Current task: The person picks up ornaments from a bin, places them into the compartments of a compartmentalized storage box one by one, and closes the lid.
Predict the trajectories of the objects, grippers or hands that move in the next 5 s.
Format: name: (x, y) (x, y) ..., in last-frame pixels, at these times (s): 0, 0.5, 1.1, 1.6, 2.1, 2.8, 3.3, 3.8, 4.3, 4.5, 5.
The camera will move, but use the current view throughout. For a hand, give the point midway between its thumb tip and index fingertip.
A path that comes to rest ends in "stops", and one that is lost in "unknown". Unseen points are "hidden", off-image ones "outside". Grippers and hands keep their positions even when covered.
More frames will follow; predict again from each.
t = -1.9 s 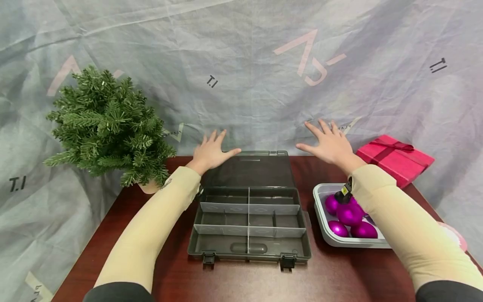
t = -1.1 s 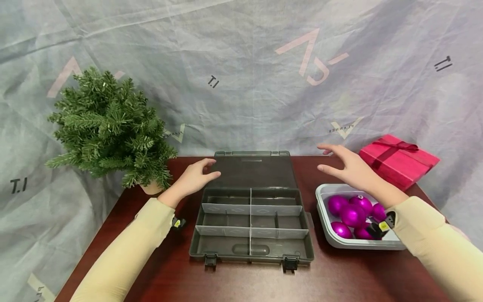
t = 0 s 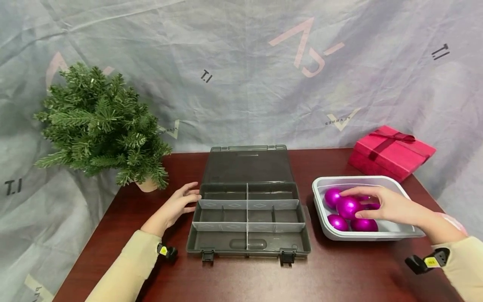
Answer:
magenta ball ornament: (348, 207) (348, 207) (347, 195) (325, 185) (289, 179) (247, 181) (238, 183) (235, 189) (235, 191) stops
right hand: (351, 206) (351, 208) (350, 195) (329, 185) (292, 178) (250, 180) (240, 182) (237, 189) (238, 192) (239, 190) (244, 186)

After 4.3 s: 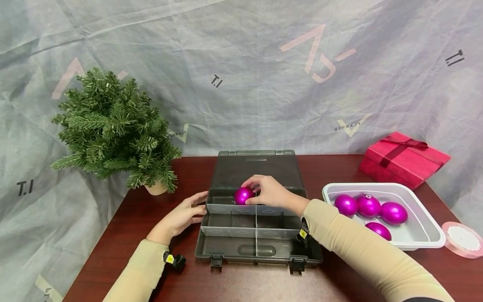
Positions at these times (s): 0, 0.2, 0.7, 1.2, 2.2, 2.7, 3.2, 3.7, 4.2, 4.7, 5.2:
magenta ball ornament: (349, 231) (349, 231) (349, 231) (349, 231) (349, 231) (349, 231) (348, 230) (351, 225) (352, 208) (338, 189) (305, 180)
right hand: (247, 196) (247, 195) (253, 191) (272, 187) (341, 205) (348, 225) (350, 231) (354, 223) (358, 207) (344, 188) (310, 180)

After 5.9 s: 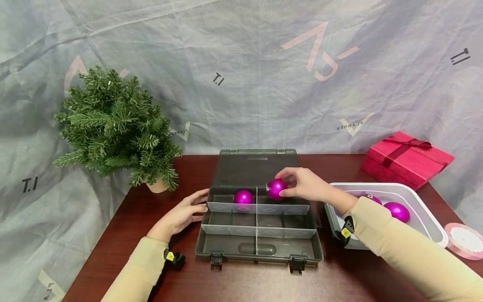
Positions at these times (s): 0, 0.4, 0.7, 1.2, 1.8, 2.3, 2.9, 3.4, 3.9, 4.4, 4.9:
magenta ball ornament: (277, 190) (274, 193) (273, 196) (272, 198) stops
right hand: (281, 187) (276, 191) (276, 196) (275, 197) (277, 188) (299, 174) (336, 180) (347, 198) (345, 206) (347, 206) (349, 201)

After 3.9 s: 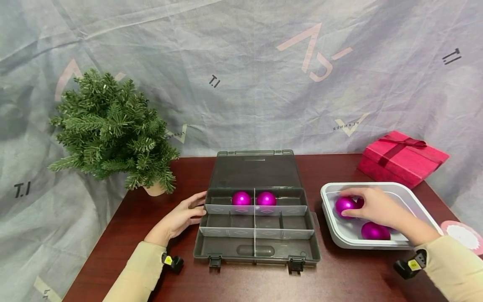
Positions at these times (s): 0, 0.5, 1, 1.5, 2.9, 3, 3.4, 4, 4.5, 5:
magenta ball ornament: (346, 207) (346, 206) (347, 201) (343, 193) (274, 188) (268, 190) (244, 198) (219, 210) (216, 215) (215, 220)
right hand: (342, 206) (344, 206) (346, 201) (343, 192) (276, 187) (270, 188) (244, 197) (220, 209) (217, 214) (217, 214)

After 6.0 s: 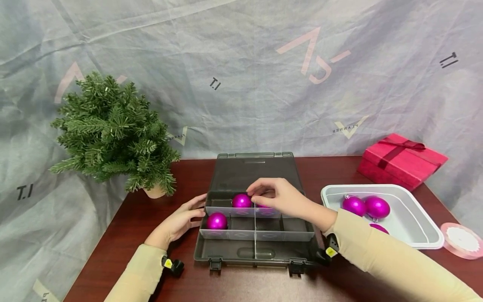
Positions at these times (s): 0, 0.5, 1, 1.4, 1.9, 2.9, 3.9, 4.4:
magenta ball ornament: (354, 206) (354, 206) (354, 206) (354, 206) (354, 206) (352, 207) (343, 197) (307, 198)
right hand: (252, 198) (289, 188) (331, 192) (352, 199) (358, 202) (356, 207) (349, 196) (313, 198)

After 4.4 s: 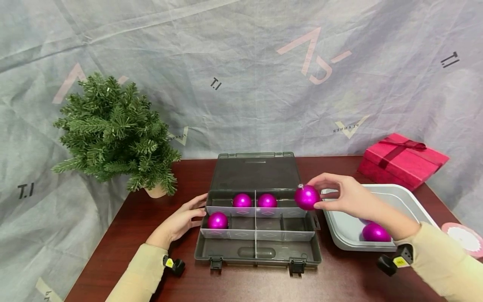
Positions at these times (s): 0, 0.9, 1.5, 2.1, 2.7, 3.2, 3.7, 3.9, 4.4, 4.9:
magenta ball ornament: (307, 197) (249, 210) (244, 218) (242, 221) stops
right hand: (313, 197) (254, 210) (247, 217) (249, 207) (277, 193) (318, 185) (354, 186) (366, 188) (376, 199) (377, 207)

